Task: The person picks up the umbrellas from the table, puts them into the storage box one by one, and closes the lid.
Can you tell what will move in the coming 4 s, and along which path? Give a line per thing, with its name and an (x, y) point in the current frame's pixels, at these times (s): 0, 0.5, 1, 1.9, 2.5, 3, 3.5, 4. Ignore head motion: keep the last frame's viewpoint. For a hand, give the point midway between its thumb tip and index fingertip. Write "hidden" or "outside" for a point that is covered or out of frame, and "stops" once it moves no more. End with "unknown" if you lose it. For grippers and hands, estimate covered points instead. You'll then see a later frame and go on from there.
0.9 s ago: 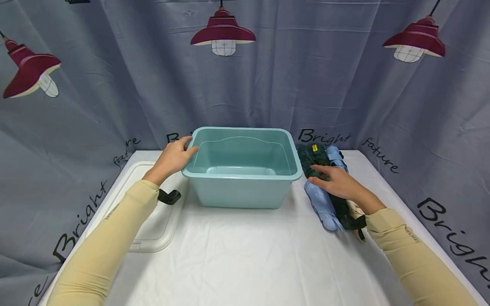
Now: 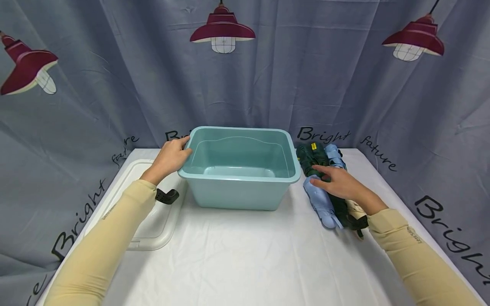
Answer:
light blue folded umbrella: (321, 205) (321, 205) (321, 205) (318, 205) (318, 205) (315, 205) (315, 202) (317, 180)
right hand: (317, 173) (317, 177) (315, 184) (310, 186) (310, 187) (305, 186) (304, 180) (308, 159)

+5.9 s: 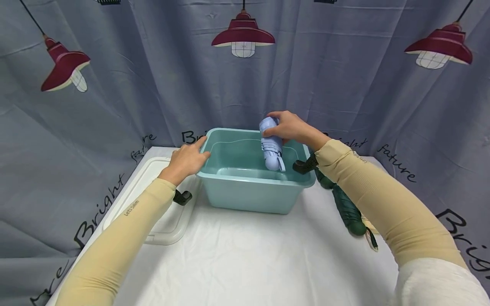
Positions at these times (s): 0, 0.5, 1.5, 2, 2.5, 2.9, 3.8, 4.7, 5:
light blue folded umbrella: (271, 145) (249, 153) (230, 167) (222, 170) (220, 172) (223, 170) (227, 169) stops
right hand: (270, 126) (248, 136) (229, 162) (222, 167) (221, 170) (220, 167) (226, 157) (250, 150) (263, 151)

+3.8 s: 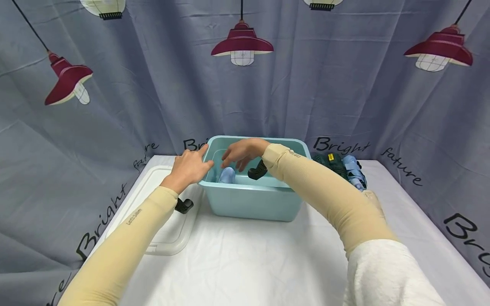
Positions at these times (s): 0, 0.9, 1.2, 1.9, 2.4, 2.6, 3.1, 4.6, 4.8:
right hand: (227, 164) (251, 157) (264, 157) (297, 156) (312, 157) (320, 158) (338, 164) (346, 196) (347, 197)

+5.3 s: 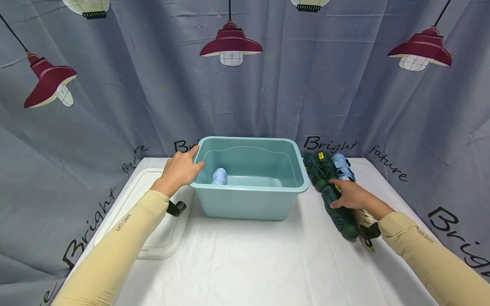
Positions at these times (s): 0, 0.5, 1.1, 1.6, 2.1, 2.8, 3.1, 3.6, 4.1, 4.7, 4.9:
dark green folded umbrella: (340, 212) (336, 213) (337, 213) (336, 207) (331, 189) (322, 167) (316, 159) (299, 148) (284, 147) (265, 153) (261, 156)
right hand: (336, 194) (332, 195) (333, 194) (331, 187) (327, 171) (322, 148) (315, 140) (299, 128) (285, 130) (267, 136) (262, 140)

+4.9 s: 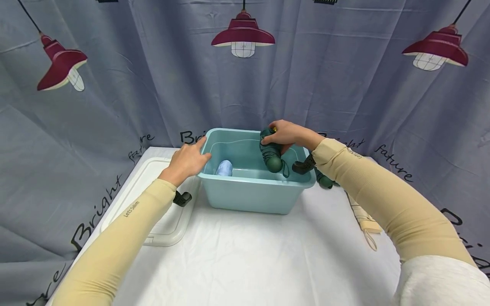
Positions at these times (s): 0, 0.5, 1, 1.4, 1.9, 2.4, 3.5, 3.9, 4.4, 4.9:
dark green folded umbrella: (270, 150) (260, 159) (250, 168) (246, 170) (243, 173) (242, 173) (239, 174) stops
right hand: (271, 135) (258, 147) (249, 164) (246, 168) (243, 172) (240, 175) (238, 169) (242, 164) (249, 155) (267, 151)

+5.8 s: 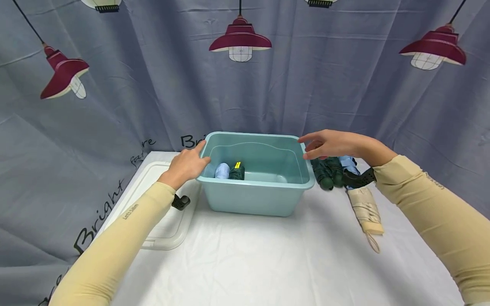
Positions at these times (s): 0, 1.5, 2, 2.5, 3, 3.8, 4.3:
right hand: (305, 150) (348, 172) (356, 178) (364, 184) (364, 191) (365, 193) (365, 195)

